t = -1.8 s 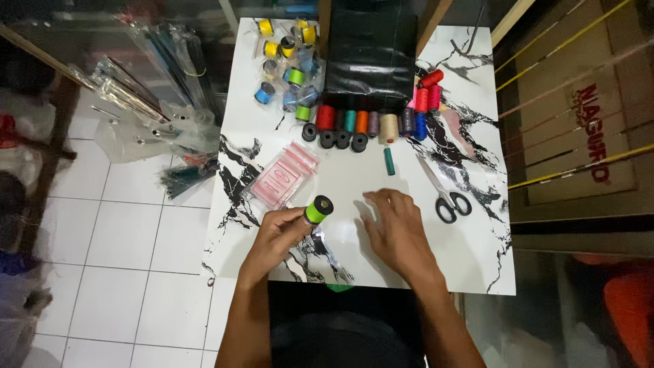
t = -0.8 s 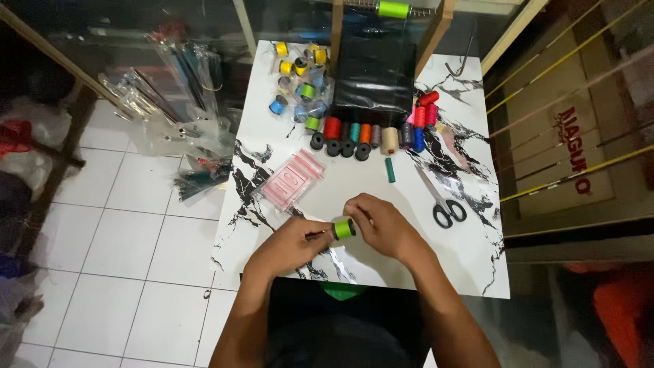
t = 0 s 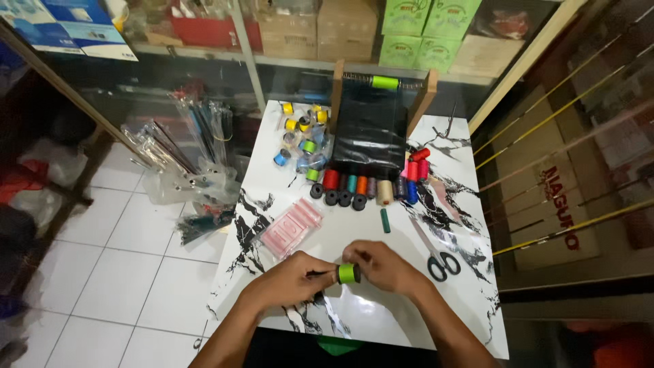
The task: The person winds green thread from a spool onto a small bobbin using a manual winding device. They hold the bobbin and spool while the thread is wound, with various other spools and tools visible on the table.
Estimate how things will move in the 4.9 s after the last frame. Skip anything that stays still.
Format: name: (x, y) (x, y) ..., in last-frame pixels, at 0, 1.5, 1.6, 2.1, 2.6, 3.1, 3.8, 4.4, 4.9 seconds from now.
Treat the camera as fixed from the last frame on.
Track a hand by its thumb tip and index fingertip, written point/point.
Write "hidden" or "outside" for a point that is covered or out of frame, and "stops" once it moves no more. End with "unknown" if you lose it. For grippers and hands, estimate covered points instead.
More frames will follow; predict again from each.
small black bobbin with green thread: (347, 273) (342, 277) (341, 274) (326, 247) (333, 257) (329, 250) stops
left hand: (335, 278)/(329, 293) (324, 280)/(334, 276) (324, 279)/(336, 278) (316, 252)/(313, 269) (320, 263)/(334, 260) (318, 257)/(332, 254) (311, 255)/(320, 249) stops
right hand: (363, 262)/(354, 266) (355, 248)/(345, 248) (355, 256)/(346, 256) (357, 250)/(347, 253) (363, 217)/(355, 226) (353, 236)/(339, 222) (336, 254)/(329, 258) (341, 271)/(337, 278) (338, 278)/(334, 277)

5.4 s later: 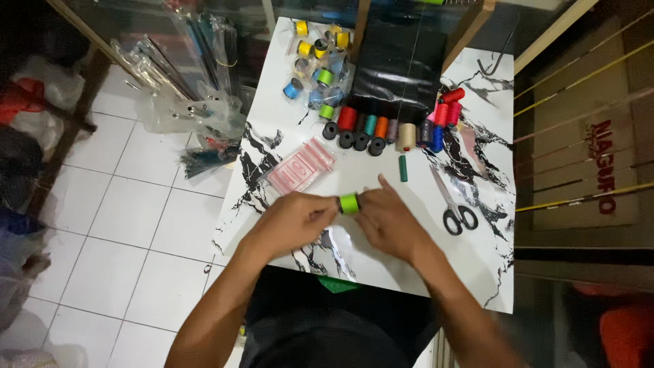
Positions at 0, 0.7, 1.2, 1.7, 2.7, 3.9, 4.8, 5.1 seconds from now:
small black bobbin with green thread: (348, 203) (344, 210) (345, 214) (345, 211) (341, 209) (344, 208) (354, 216) (343, 205)
left hand: (331, 211)/(342, 200) (327, 215)/(335, 212) (329, 221)/(339, 215) (329, 213)/(336, 210) (325, 216)/(332, 209) (330, 211)/(335, 204) (337, 221)/(343, 216) (329, 216)/(336, 208)
right hand: (354, 213)/(358, 214) (356, 227)/(354, 227) (359, 220)/(349, 219) (360, 219)/(357, 222) (350, 229)/(349, 231) (351, 204)/(338, 198) (355, 196)/(351, 199) (340, 230)/(335, 228)

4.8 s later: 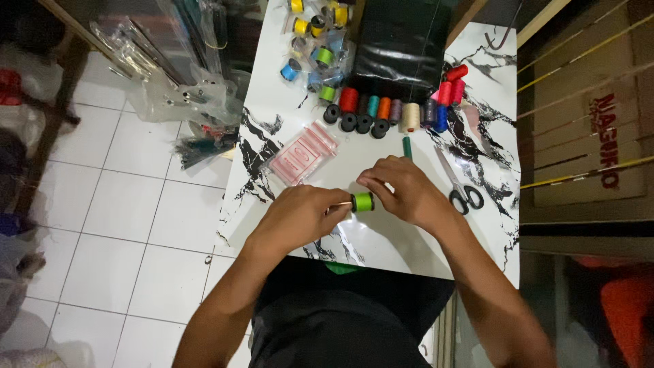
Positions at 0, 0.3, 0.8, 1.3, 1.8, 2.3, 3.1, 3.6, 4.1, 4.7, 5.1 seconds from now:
small black bobbin with green thread: (363, 202) (349, 192) (371, 213) (370, 217) (361, 209) (353, 204) (357, 207) (360, 205) (352, 195) (348, 177) (350, 190)
left hand: (346, 208)/(351, 203) (337, 203)/(343, 194) (356, 222)/(365, 211) (355, 222)/(365, 216) (346, 218)/(357, 209) (339, 211)/(349, 203) (337, 217)/(349, 205) (344, 210)/(355, 201) (333, 204)/(348, 194) (334, 188)/(345, 180) (337, 201)/(350, 195)
right hand: (362, 181)/(358, 185) (347, 217)/(341, 214) (367, 198)/(363, 206) (379, 196)/(373, 200) (371, 210)/(364, 212) (362, 223)/(361, 227) (369, 194)/(361, 193) (371, 189)/(361, 190) (373, 198)/(370, 199) (356, 215)/(351, 216) (363, 200)/(360, 203)

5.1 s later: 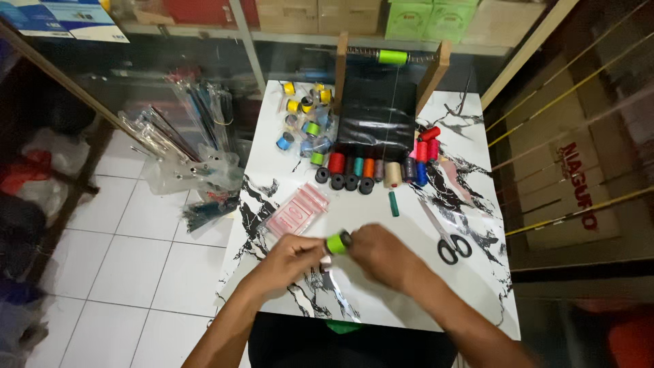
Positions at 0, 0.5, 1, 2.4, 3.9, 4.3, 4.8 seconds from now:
small black bobbin with green thread: (337, 242) (341, 238) (335, 228) (344, 239) (339, 229) (340, 233) (354, 248)
left hand: (326, 254)/(338, 247) (326, 246)/(330, 257) (324, 236)/(335, 234) (330, 246)/(331, 242) (320, 238)/(332, 231) (318, 241)/(334, 233) (337, 254)/(344, 261)
right hand: (353, 251)/(351, 255) (359, 263)/(346, 261) (344, 266)/(345, 269) (353, 232)/(349, 235) (350, 240)/(349, 244) (345, 253)/(339, 254) (352, 225)/(346, 224)

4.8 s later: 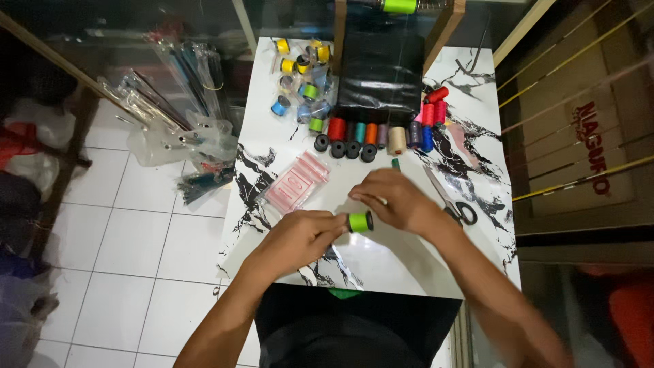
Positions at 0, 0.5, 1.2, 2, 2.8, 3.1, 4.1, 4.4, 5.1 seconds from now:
small black bobbin with green thread: (359, 222) (356, 226) (331, 196) (347, 217) (337, 201) (350, 220) (339, 202) (344, 209) (337, 205)
left hand: (341, 228)/(348, 235) (334, 231)/(345, 226) (316, 210)/(323, 200) (325, 226)/(336, 216) (315, 212)/(319, 218) (327, 221)/(324, 235) (320, 209)/(320, 218) (323, 214)/(331, 222) (322, 218)/(333, 211)
right hand: (357, 197)/(350, 196) (365, 204)/(352, 203) (348, 231)/(346, 232) (357, 201)/(350, 206) (353, 243)/(351, 249) (362, 191)/(358, 196) (346, 234)/(344, 238) (364, 210)/(359, 210) (351, 227)/(345, 228)

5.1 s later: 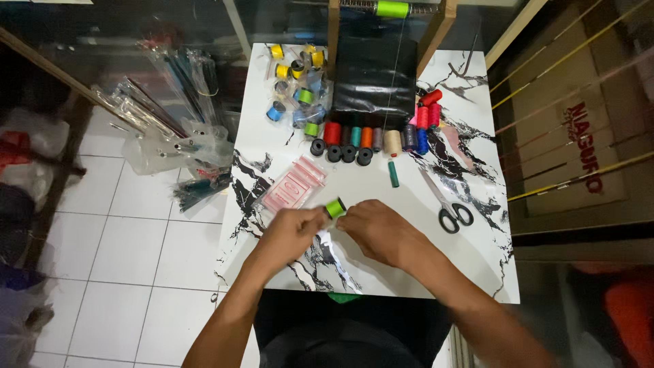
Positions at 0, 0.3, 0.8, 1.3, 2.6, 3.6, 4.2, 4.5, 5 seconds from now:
small black bobbin with green thread: (334, 209) (346, 231) (352, 232) (344, 231) (335, 216) (346, 234) (341, 223) (337, 232) (330, 221)
left hand: (319, 222)/(330, 215) (325, 238)/(337, 231) (331, 241)/(345, 229) (325, 237)/(331, 231) (317, 225)/(326, 218) (325, 242)/(336, 233) (319, 236)/(330, 223) (314, 241)/(326, 230) (310, 233)/(323, 230)
right hand: (349, 231)/(342, 232) (349, 211)/(342, 213) (356, 204)/(351, 205) (352, 205)/(346, 207) (348, 218)/(350, 221) (343, 215)/(336, 217) (349, 219)/(344, 222) (347, 228)/(342, 235) (344, 231)/(338, 235)

